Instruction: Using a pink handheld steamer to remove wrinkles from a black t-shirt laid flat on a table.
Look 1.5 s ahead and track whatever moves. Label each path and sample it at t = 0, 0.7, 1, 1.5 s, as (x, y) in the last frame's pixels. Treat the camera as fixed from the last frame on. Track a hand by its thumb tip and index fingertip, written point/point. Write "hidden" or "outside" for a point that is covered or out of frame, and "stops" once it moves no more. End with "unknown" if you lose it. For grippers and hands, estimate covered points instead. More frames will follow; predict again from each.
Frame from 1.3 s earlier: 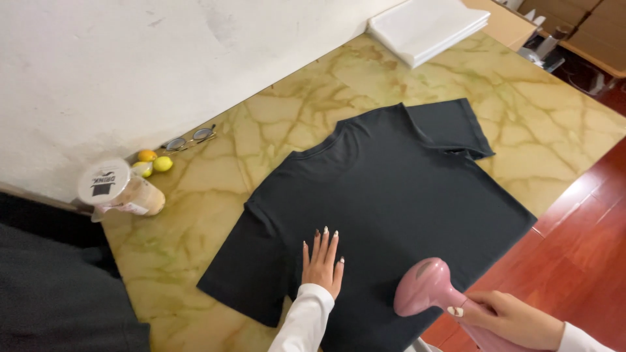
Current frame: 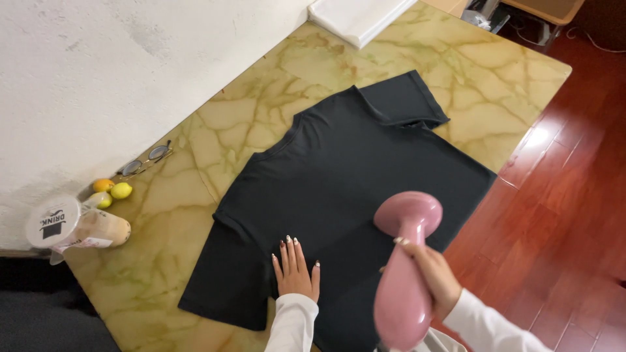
pink handheld steamer: (406, 264) (437, 214) (462, 180) (434, 290)
left hand: (317, 263)/(295, 241) (327, 273)/(319, 247) (323, 270)/(309, 244) (322, 272)/(312, 246)
right hand: (401, 241)/(394, 253) (439, 194)/(433, 206) (464, 160)/(460, 174) (459, 233)/(444, 240)

